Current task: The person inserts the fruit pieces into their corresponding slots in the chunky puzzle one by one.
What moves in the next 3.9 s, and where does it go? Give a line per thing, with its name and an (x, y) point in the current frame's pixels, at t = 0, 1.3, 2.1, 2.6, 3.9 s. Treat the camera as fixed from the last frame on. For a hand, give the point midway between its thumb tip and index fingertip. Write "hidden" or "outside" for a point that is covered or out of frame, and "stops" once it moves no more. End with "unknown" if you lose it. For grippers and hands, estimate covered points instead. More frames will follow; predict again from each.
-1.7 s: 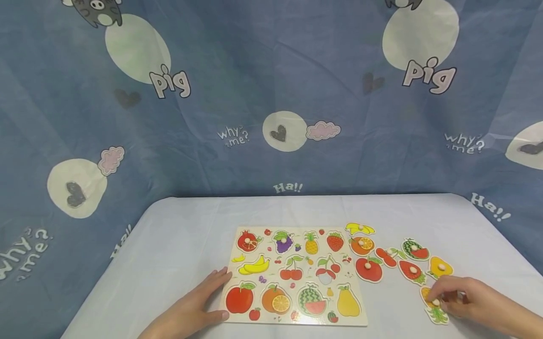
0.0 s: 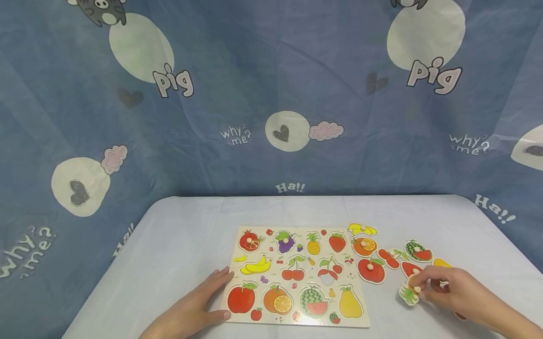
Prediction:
pineapple puzzle piece: (413, 289) (385, 272) (370, 261) (363, 255) (333, 246)
right hand: (405, 290) (378, 274) (362, 262) (352, 257) (323, 248)

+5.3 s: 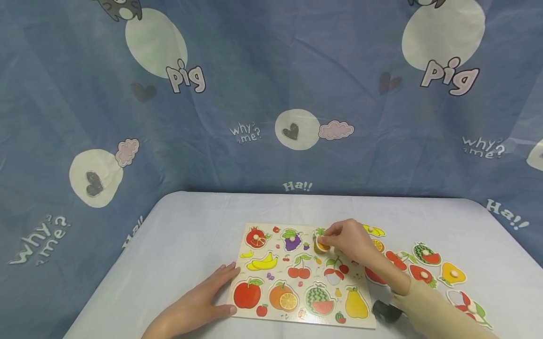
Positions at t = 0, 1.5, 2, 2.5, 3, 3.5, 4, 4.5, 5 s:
right hand: (312, 239) (309, 243) (314, 240) (327, 237) (344, 237) (360, 241) (378, 253) (393, 265) (404, 273)

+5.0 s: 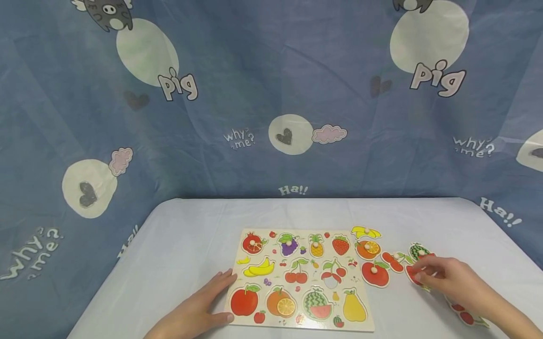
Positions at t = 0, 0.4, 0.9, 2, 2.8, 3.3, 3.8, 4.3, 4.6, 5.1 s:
strawberry puzzle piece: (417, 276) (417, 276) (417, 276) (415, 272) (409, 267) (402, 262) (390, 257) (380, 255) (376, 253) (367, 250)
right hand: (401, 274) (406, 274) (407, 275) (405, 272) (397, 266) (389, 263) (378, 256) (369, 253) (366, 252) (357, 249)

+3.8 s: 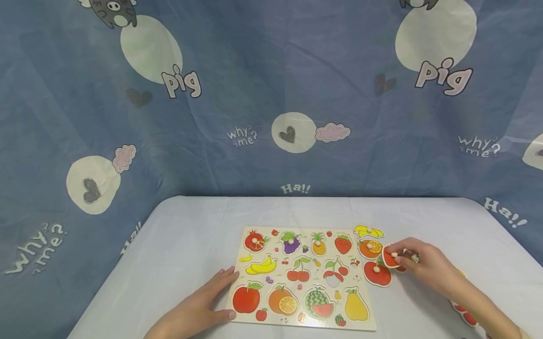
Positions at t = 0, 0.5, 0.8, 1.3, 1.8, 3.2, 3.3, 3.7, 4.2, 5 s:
strawberry puzzle piece: (393, 257) (383, 254) (379, 253) (370, 249) (359, 246) (344, 243) stops
right hand: (381, 256) (371, 253) (369, 251) (359, 248) (349, 244) (333, 242) (333, 242) (332, 243) (333, 242) (353, 229)

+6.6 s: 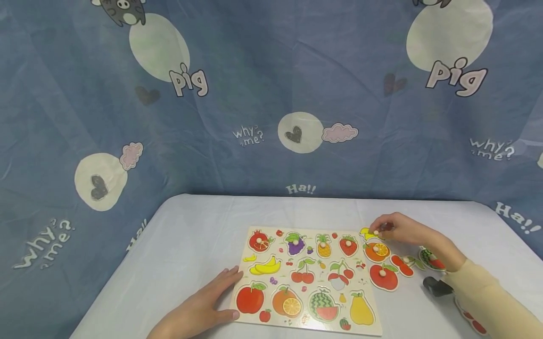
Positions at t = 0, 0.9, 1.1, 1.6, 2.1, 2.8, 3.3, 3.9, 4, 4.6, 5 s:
banana puzzle piece: (374, 234) (377, 232) (379, 233) (382, 240) (379, 245) (373, 253) (369, 256) (359, 261) (358, 261) (342, 263) (330, 260)
right hand: (365, 235) (369, 233) (372, 234) (375, 240) (373, 245) (368, 253) (363, 255) (355, 260) (353, 261) (338, 264) (326, 263)

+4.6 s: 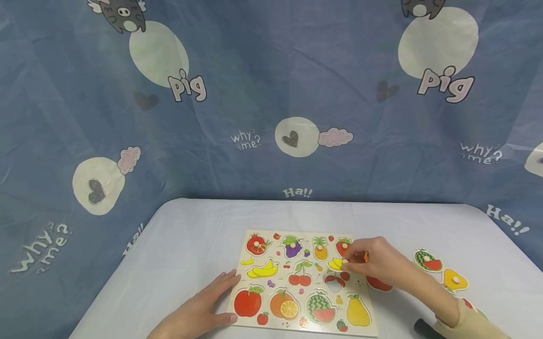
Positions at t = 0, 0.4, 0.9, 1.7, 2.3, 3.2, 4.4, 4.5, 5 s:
banana puzzle piece: (339, 265) (327, 262) (318, 265) (299, 267) (287, 261) (272, 263) (257, 267) stops
right hand: (335, 266) (323, 265) (313, 266) (296, 267) (284, 260) (269, 261) (254, 267) stops

